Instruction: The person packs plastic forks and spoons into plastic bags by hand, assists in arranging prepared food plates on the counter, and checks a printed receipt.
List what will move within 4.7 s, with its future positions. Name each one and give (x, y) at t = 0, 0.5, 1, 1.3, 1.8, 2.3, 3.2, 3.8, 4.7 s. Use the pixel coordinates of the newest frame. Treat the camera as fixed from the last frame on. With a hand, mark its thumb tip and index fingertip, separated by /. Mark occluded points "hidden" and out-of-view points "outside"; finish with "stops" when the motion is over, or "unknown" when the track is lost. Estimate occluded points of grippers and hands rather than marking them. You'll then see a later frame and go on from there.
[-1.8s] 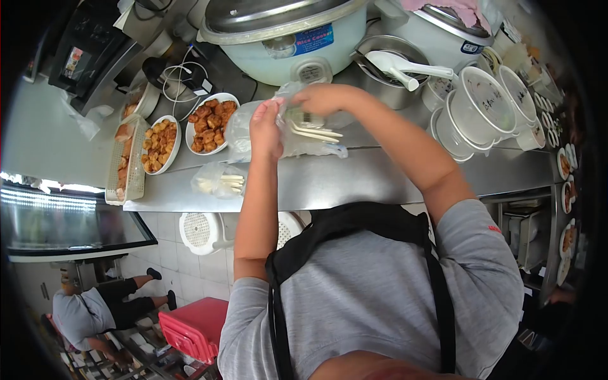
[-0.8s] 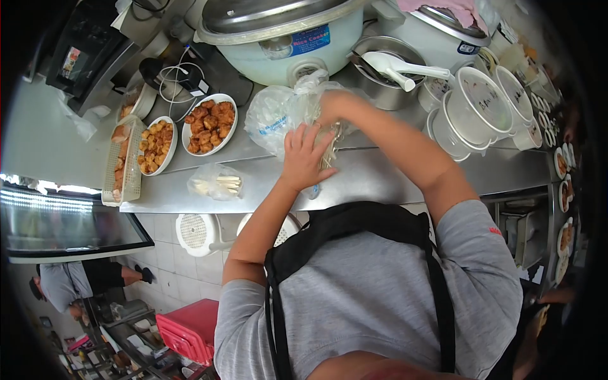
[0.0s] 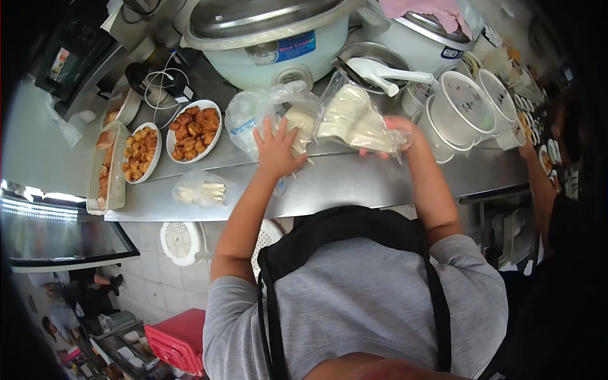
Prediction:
large translucent plastic bag with blue print: (264, 120) (259, 122) (252, 114) (249, 117) (264, 121) (265, 123) (273, 129) stops
pack of plastic forks with green label: (356, 122) (299, 134) (273, 135) (276, 136) (283, 137) (290, 139) (294, 143) stops
clear pack of plastic spoons: (300, 128) (300, 128) (300, 128) (284, 131) (314, 136) (354, 137) (366, 152) (356, 157) (363, 166)
left hand: (304, 159)/(295, 130) (267, 136)/(264, 120) (275, 137)/(261, 123) (288, 145)/(269, 126) (302, 149)/(289, 125) (300, 150)/(289, 127) (329, 152)/(329, 143) (332, 162)/(329, 165) (363, 154)/(370, 135)
right hand: (386, 121)/(358, 130) (317, 151)/(314, 130) (267, 121)/(267, 125) (285, 117)/(294, 112) (327, 122)/(323, 108) (382, 119)/(369, 100) (384, 120)/(377, 121) (383, 136)/(382, 128) (379, 167)/(380, 165)

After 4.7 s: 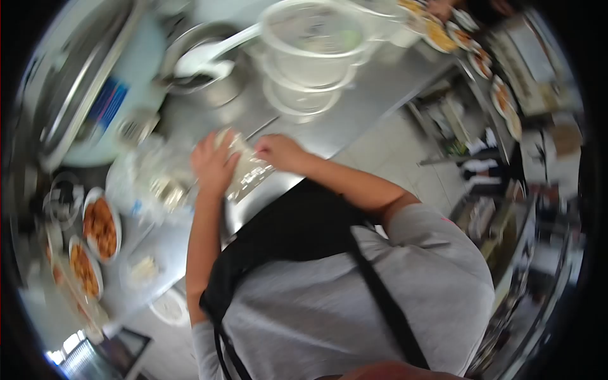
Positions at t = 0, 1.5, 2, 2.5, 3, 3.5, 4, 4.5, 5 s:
left hand: (236, 154)/(230, 131) (230, 153)/(219, 135) (228, 153)/(217, 135) (232, 153)/(222, 135) (242, 147)/(238, 143) (237, 143)/(233, 140) (237, 144)/(234, 140) (236, 143)/(233, 140) (233, 141)/(229, 137)
right hand: (260, 155)/(261, 152) (256, 155)/(254, 152) (255, 155)/(254, 155) (258, 157)/(260, 149) (253, 148)/(258, 148) (260, 145)/(261, 142) (257, 143)/(260, 143) (254, 145)/(256, 144) (269, 167)/(267, 160)

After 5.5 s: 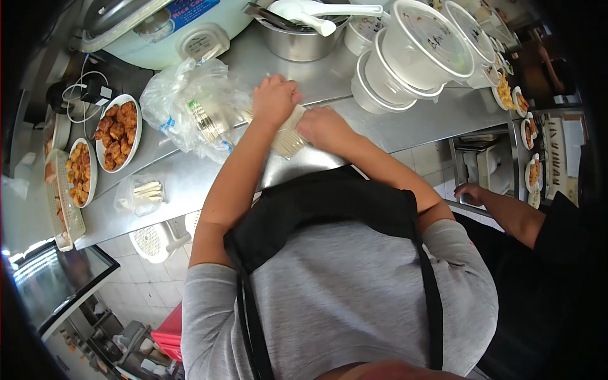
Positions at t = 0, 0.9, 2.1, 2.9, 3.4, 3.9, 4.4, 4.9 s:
clear pack of plastic spoons: (287, 131) (266, 105) (270, 108) (273, 106) (272, 101) (256, 95) (236, 92) (236, 92)
bunch of cream plastic spoons: hidden hidden hidden hidden hidden (291, 99) (285, 97) (269, 109)
left hand: (297, 95)/(292, 91) (284, 104)/(279, 104) (268, 115)/(257, 89) (272, 110)/(258, 87) (268, 105)/(256, 84) (252, 93)/(241, 71) (268, 104)/(281, 97) (279, 109)/(291, 108)
right hand: (308, 137)/(307, 134) (300, 122)/(293, 116) (286, 116)/(294, 111) (295, 116)/(299, 108) (297, 107)/(300, 102) (317, 112)/(321, 103) (305, 115)/(290, 126) (290, 119)/(277, 137)

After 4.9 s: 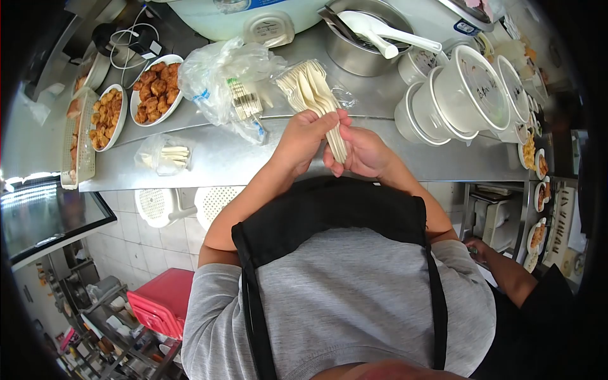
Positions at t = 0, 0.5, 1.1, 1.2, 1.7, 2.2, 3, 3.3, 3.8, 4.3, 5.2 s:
clear pack of plastic spoons: (298, 84) (298, 84) (317, 94) (318, 93) (289, 87) stops
bunch of cream plastic spoons: (324, 109) (285, 83) (294, 78) (293, 76) (302, 86) (318, 86) (323, 89) (324, 88) (306, 96) (213, 148) (145, 157)
small clear bag of plastic cutlery: (163, 155) (163, 155) (163, 155) (163, 155) (163, 155) (163, 155) (163, 155) (163, 155) (163, 155) (163, 155) (145, 158)
left hand: (334, 112)/(343, 115) (291, 80)/(298, 82) (302, 77)/(307, 79) (301, 76)/(306, 78) (316, 88)/(316, 85) (334, 97)/(336, 88) (337, 105)/(340, 94) (337, 104)/(340, 92) (320, 112)/(320, 102) (187, 166)/(177, 168) (145, 143)/(146, 143)
right hand: (341, 124)/(324, 137) (349, 114)/(351, 113) (338, 114)/(344, 116) (345, 118)/(350, 122) (370, 128)/(367, 129) (343, 121)/(344, 112) (348, 125)/(343, 131) (349, 123)/(344, 130) (318, 133)/(317, 121) (233, 169)/(237, 169) (168, 163)/(163, 148)

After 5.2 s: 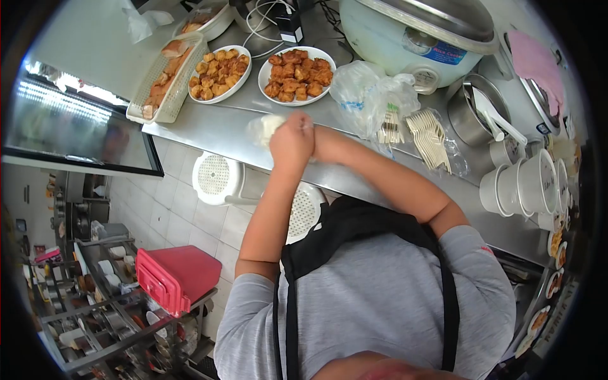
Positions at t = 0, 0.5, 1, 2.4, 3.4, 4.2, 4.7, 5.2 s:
small clear bag of plastic cutlery: (273, 132) (311, 130) (361, 159) (420, 166) (434, 159) (422, 194) (431, 192) (438, 184)
left hand: (305, 119)/(302, 120) (290, 91)/(289, 92) (365, 169)/(368, 115) (449, 162)/(444, 159) (447, 172)/(447, 157) (451, 189)/(443, 190) (445, 183)/(436, 181) (448, 206)/(451, 174)
right hand: (304, 149)/(300, 132) (325, 138)/(338, 93) (373, 152)/(364, 136) (457, 162)/(458, 154) (463, 160)/(457, 152) (441, 210)/(434, 192) (456, 189)/(450, 175) (475, 173)/(466, 170)

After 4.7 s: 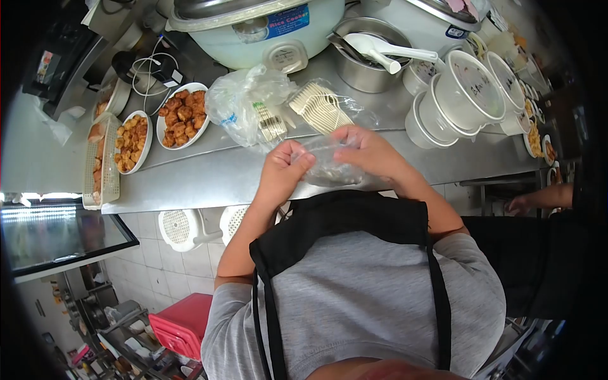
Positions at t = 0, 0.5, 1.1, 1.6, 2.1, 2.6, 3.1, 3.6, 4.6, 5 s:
large translucent plastic bag with blue print: (250, 104) (250, 104) (250, 104) (250, 104) (250, 104) (244, 109) (253, 94) (266, 105) stops
clear pack of plastic spoons: (322, 108) (322, 108) (322, 108) (313, 103) (287, 130) (224, 113) (232, 94) (265, 120) stops
small clear bag of plastic cutlery: (331, 165) (331, 156) (323, 169) (275, 163) (262, 156) (246, 163) (248, 158) (360, 179) (519, 211) (541, 165)
left hand: (314, 156)/(305, 159) (325, 180)/(321, 144) (323, 173)/(319, 164) (257, 154)/(257, 149) (233, 134)/(240, 132) (238, 136)/(245, 128) (219, 139)/(220, 129) (364, 181)/(361, 174) (517, 209)/(517, 204) (537, 168)/(540, 162)
right hand: (335, 156)/(329, 143) (347, 128)/(336, 130) (342, 166)/(332, 146) (324, 130)/(331, 96) (306, 146)/(291, 113) (250, 137)/(244, 116) (250, 122)/(246, 94) (352, 196)/(358, 150) (531, 197)/(527, 195) (544, 155)/(537, 156)

